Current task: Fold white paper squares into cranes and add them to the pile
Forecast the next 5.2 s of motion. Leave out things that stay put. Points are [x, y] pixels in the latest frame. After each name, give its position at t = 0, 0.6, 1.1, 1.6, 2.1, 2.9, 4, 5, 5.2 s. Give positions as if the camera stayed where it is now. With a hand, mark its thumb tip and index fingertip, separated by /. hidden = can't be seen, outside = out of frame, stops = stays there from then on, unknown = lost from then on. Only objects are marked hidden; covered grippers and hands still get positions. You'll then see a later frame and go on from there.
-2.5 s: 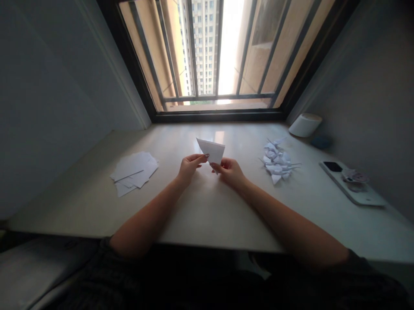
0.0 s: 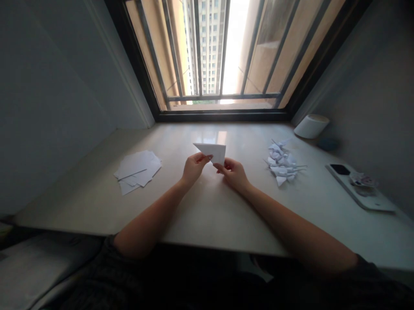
left hand: [212, 156]/[212, 159] [212, 156]/[210, 153] [211, 152]/[213, 158] [215, 156]/[217, 159] [215, 157]/[219, 158] [214, 157]/[217, 157] [201, 150]/[203, 152] [199, 148]/[202, 144] [205, 149]/[207, 149]
right hand: [215, 165]/[218, 168] [226, 155]/[224, 156] [216, 164]/[219, 166] [217, 165]/[219, 166] [216, 166]/[218, 165] [223, 157]/[225, 157] [232, 155]/[235, 146] [230, 151]/[226, 159] [231, 151]/[227, 158]

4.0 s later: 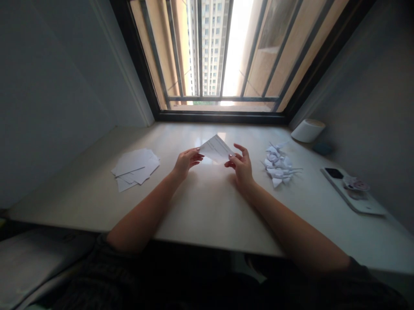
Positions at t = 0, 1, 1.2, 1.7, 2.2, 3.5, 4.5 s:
white paper square: [215, 150] [215, 148] [216, 148] [213, 148] [213, 149] [212, 148] [211, 160]
left hand: [200, 149]/[201, 152] [198, 147]/[201, 144] [204, 149]/[205, 149] [201, 149]/[200, 147] [206, 150]/[202, 152] [202, 148]/[202, 151] [210, 156]/[209, 151]
right hand: [230, 156]/[233, 147] [228, 152]/[224, 159] [230, 151]/[225, 158] [225, 154]/[224, 155] [227, 153]/[224, 157] [225, 154]/[223, 158] [216, 161]/[217, 154]

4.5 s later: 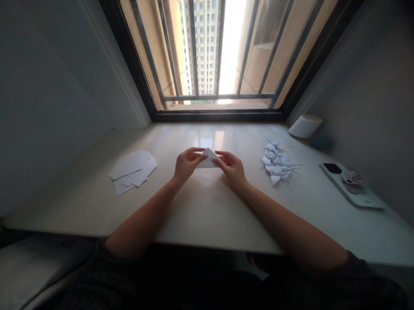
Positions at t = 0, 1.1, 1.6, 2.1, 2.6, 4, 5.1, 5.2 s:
right hand: [214, 160]/[215, 153] [216, 160]/[214, 153] [216, 160]/[213, 154] [216, 161]/[212, 155] [215, 161]/[213, 155] [212, 162]/[213, 165] stops

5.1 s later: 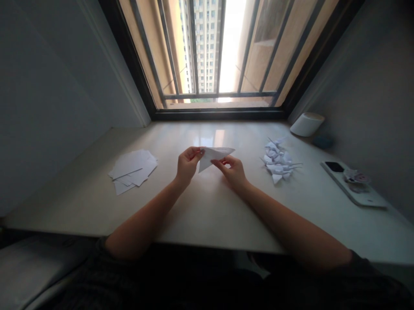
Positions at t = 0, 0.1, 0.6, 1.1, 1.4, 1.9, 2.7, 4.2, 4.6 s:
white paper square: [212, 156] [212, 156] [216, 150] stops
left hand: [205, 151]/[204, 150] [205, 151]/[204, 149] [215, 160]/[216, 162] [214, 160]/[214, 162] [214, 160]/[213, 162] [214, 160]/[213, 162] [214, 160]/[214, 163] [211, 157]/[211, 158] [209, 155]/[208, 156]
right hand: [213, 162]/[215, 166] [213, 161]/[215, 165] [217, 157]/[219, 165] [230, 148]/[230, 155] [232, 148]/[230, 157] [231, 148]/[229, 155] [242, 144]/[236, 154] [215, 160]/[213, 158] [212, 162]/[210, 161]

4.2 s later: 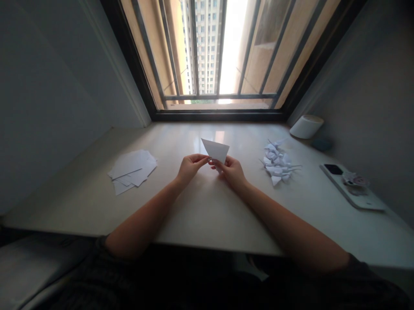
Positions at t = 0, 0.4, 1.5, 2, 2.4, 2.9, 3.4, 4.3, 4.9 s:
white paper square: [217, 151] [216, 152] [207, 159] [203, 165] [213, 154] [209, 158] [208, 157] [210, 155] [215, 158]
left hand: [211, 158]/[211, 159] [208, 156]/[208, 157] [192, 146]/[192, 152] [185, 145]/[186, 151] [192, 144]/[197, 147] [199, 149]/[201, 155] [197, 148]/[200, 155] [203, 148]/[209, 153] [208, 156]/[209, 161]
right hand: [214, 161]/[213, 159] [212, 163]/[210, 162] [206, 170]/[204, 171] [204, 173]/[203, 175] [212, 162]/[210, 164] [215, 159]/[213, 164] [216, 158]/[214, 161] [216, 159]/[219, 162] [228, 151]/[228, 156]

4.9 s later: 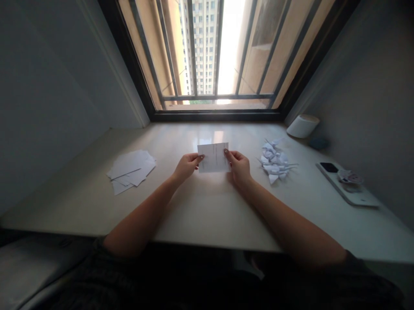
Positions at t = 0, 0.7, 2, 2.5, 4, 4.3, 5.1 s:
white paper square: [213, 158] [207, 148] [211, 161] [211, 161] [214, 159] [213, 158] [210, 158]
left hand: [206, 155]/[207, 160] [197, 149]/[201, 154] [210, 159]/[211, 151] [210, 159]/[210, 150] [210, 159]/[209, 151] stops
right hand: [226, 150]/[226, 156] [224, 155]/[216, 151] [218, 156]/[218, 149] [217, 157]/[218, 149] [209, 163]/[210, 163] [211, 162]/[211, 164] [211, 162]/[213, 166]

